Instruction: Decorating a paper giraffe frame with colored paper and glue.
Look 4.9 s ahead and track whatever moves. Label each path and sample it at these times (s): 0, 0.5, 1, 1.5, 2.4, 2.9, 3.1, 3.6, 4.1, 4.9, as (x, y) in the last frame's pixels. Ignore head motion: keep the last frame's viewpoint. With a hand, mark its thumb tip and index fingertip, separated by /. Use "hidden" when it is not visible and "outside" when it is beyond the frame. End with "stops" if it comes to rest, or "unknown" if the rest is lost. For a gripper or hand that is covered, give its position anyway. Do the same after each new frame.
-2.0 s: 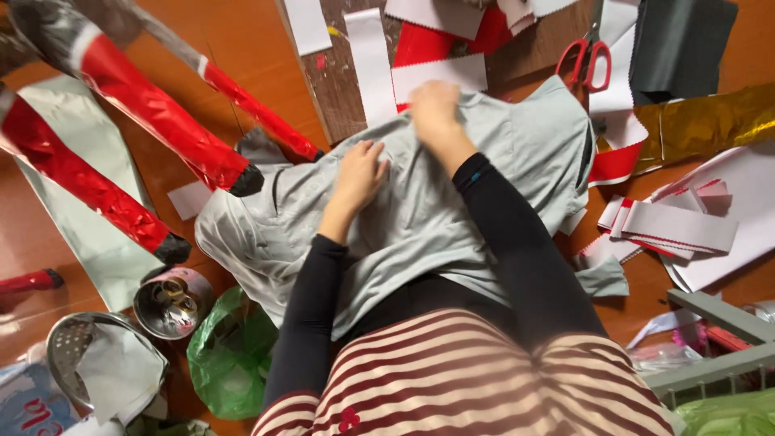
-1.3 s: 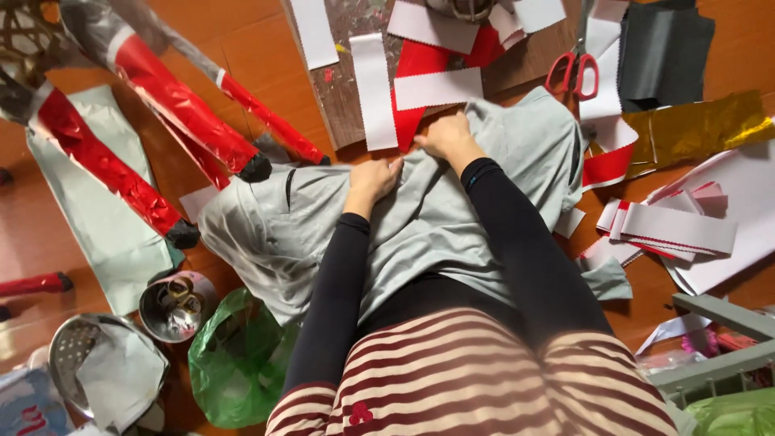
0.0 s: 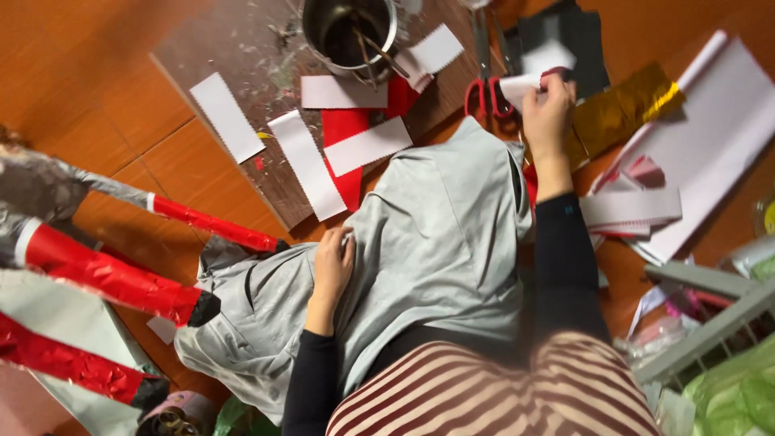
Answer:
long red and white paper strip: (533, 82) (368, 138) (316, 122) (240, 161) (351, 200) (339, 216) (342, 215) (339, 219) (337, 235) (352, 262)
left hand: (352, 236)/(350, 227) (346, 231)/(332, 205) (235, 244)/(246, 231) (97, 279)/(59, 275) (295, 280)/(293, 267) (310, 274)/(304, 271) (306, 273)/(300, 272) (306, 279)/(299, 278) (296, 259)/(308, 256) (309, 239)/(319, 230)
right hand: (528, 92)/(535, 93) (375, 174)/(378, 141) (345, 150)/(331, 130) (309, 236)/(294, 231) (290, 220)/(290, 221) (315, 272)/(303, 273) (303, 266)/(307, 258) (294, 254)/(305, 256) (303, 285)/(295, 291) outside/(347, 430)

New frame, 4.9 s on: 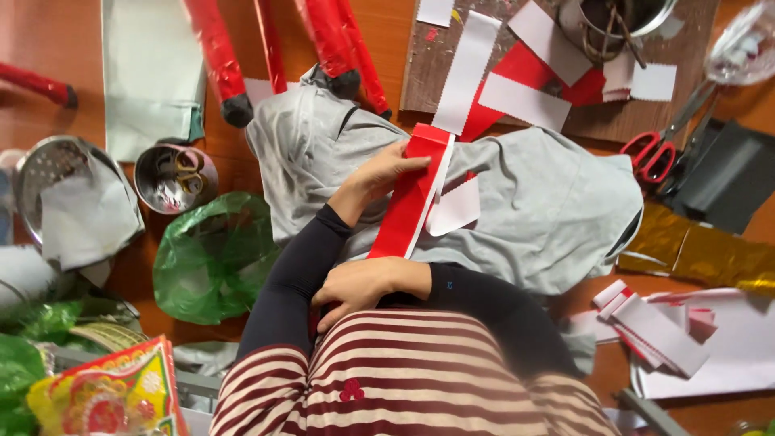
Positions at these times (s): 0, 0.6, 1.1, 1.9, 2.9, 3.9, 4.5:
long red and white paper strip: (409, 200) (469, 104) (477, 79) (456, 92) (473, 71) (474, 78) (464, 91)
long red and white paper strip: (434, 194) hidden hidden (476, 60) (499, 55) stops
wooden glue brush: (624, 30) (624, 30) (624, 30) (624, 30) (649, 27) hidden (522, 18)
left hand: (423, 149)/(432, 150) (435, 167)/(438, 159) (437, 121)/(441, 143) (435, 129)/(432, 128) (432, 129)/(433, 96) (435, 110)/(433, 107) (438, 133)/(437, 125)
right hand: (323, 331)/(323, 315) (533, 50)/(494, 40) (516, 21)/outside outside (630, 69)/(651, 49) (554, 133)/(552, 116) (520, 88)/(529, 59)

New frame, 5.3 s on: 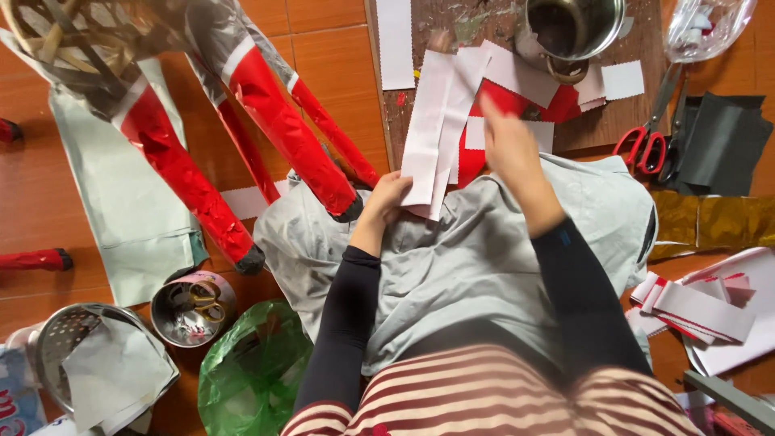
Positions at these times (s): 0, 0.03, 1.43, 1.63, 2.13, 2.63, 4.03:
long red and white paper strip: (426, 127) (426, 126) (426, 124) (438, 124) (451, 152) (325, 304) (167, 115)
wooden glue brush: (460, 73) (452, 92) (567, 67) (542, 131) stops
left hand: (413, 176)/(420, 173) (413, 173)/(421, 171) (416, 166)/(423, 154) (435, 148)/(439, 127) (402, 134)/(439, 95) (252, 287)/(237, 276) (122, 138)/(132, 129)
right hand: (491, 125)/(486, 97) (488, 143)/(482, 117) (568, 91)/(588, 59) (478, 162)/(478, 156) (486, 218)/(486, 200) (451, 293)/(434, 279) (216, 28)/(220, 37)

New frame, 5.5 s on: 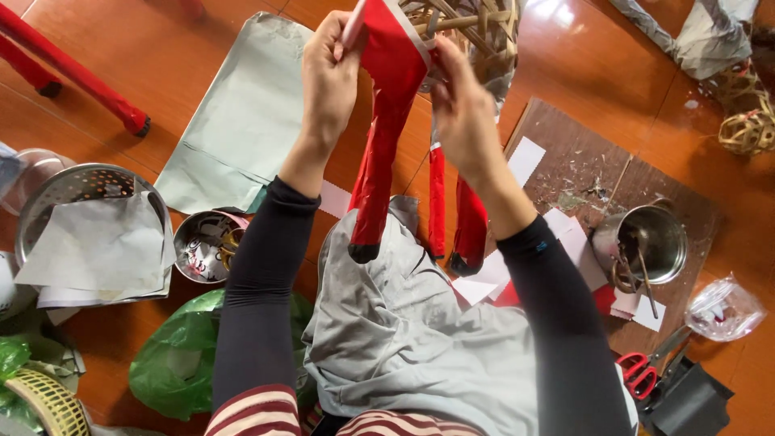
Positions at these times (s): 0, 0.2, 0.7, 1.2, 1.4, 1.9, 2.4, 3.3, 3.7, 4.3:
long red and white paper strip: (394, 48) (393, 45) (403, 53) (412, 56) (412, 60) (392, 51) stops
long red and white paper strip: (487, 276) (487, 276) (487, 276) (487, 276) (487, 276) (487, 276) (516, 247) (499, 242) (495, 235) (493, 238)
wooden glue brush: (644, 279) (644, 279) (644, 279) (644, 279) (644, 279) (644, 279) (644, 279) (735, 288) (712, 277) (585, 261)
left hand: (365, 35)/(370, 32) (366, 29)/(374, 29) (376, 8)/(380, 11) (391, 26)/(399, 9) outside/(403, 11) (381, 161)/(394, 155) (478, 275)/(469, 253) (461, 256)/(467, 250) (462, 250)/(466, 247) (464, 272)/(467, 254)
right hand: (439, 81)/(438, 36) (429, 80)/(458, 13) (442, 76)/(477, 9) (447, 74)/(484, 10) (447, 74)/(483, 11) (561, 214)/(575, 190) (486, 284)/(500, 261) (627, 285)/(640, 285) (619, 281)/(629, 268) (528, 301)/(535, 280)

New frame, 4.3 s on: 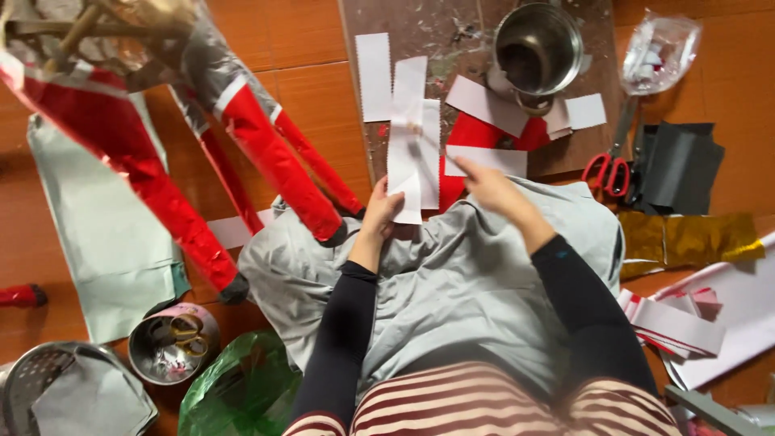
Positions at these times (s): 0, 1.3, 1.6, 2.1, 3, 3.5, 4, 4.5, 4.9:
bamboo giraffe frame with red legs: (151, 79) (151, 79) (151, 79) (151, 79) (110, 120) (123, 159) (119, 159) (79, 170) (79, 170)
long red and white paper strip: (406, 139) (401, 151) (400, 148) (405, 144) (427, 147) (445, 160) (369, 140) (302, 136) (270, 114)
wooden glue brush: (434, 145) (416, 240) (442, 226) (524, 98) (467, 129) stops
left hand: (402, 193)/(396, 173) (389, 187)/(404, 184) (385, 184)/(402, 180) (393, 184)/(405, 178) (292, 190)/(316, 176) (337, 216)/(289, 183) (314, 231)/(284, 187) (256, 166)/(287, 132) (203, 156)/(215, 124)
right hand: (467, 175)/(458, 153) (454, 288)/(444, 258) (473, 280)/(465, 251) (538, 127)/(547, 117) (456, 163)/(448, 151) (464, 166)/(454, 160) (380, 149)/(368, 144) (306, 148)/(294, 145) (280, 106)/(284, 116)

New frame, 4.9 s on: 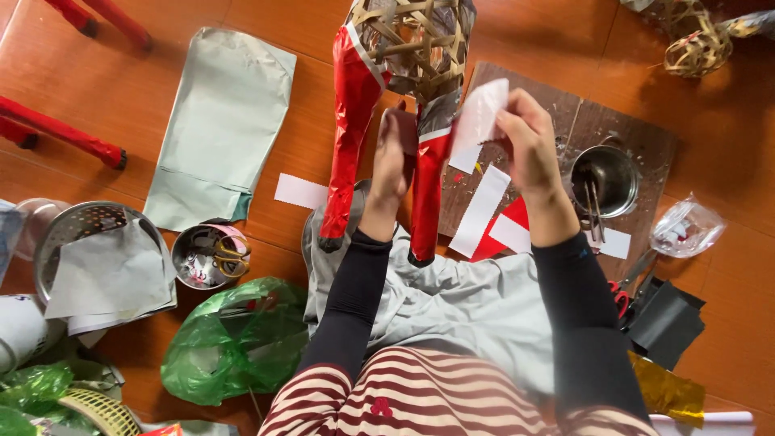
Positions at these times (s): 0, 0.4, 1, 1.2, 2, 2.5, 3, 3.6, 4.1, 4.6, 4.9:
bamboo giraffe frame with red legs: (402, 79) (402, 79) (402, 79) (402, 79) (402, 79) (379, 62) (405, 56) (399, 60) (396, 63) (380, 63) (380, 65)
long red and white paper strip: (466, 119) (412, 111) (415, 96) (410, 92) (400, 98) (435, 68) (453, 75) (437, 78) (429, 88) (414, 99) (414, 99)
left hand: (387, 117)/(400, 103) (414, 129)/(418, 124) (381, 107)/(408, 95) (376, 105)/(398, 90) (410, 95)/(397, 65) (412, 116)/(416, 73) (434, 122)/(391, 67) (429, 129)/(383, 72) (434, 131)/(390, 73) (429, 128)/(377, 76) (433, 128)/(377, 75)
right hand: (502, 116)/(499, 123) (433, 102)/(432, 109) (419, 119)/(408, 109) (408, 139)/(395, 110) (448, 106)/(434, 94) (442, 96)/(450, 75) (451, 87)/(445, 86) (445, 75)/(440, 79) (448, 38)/(433, 46) (418, 35)/(443, 12) (385, 82)/outside

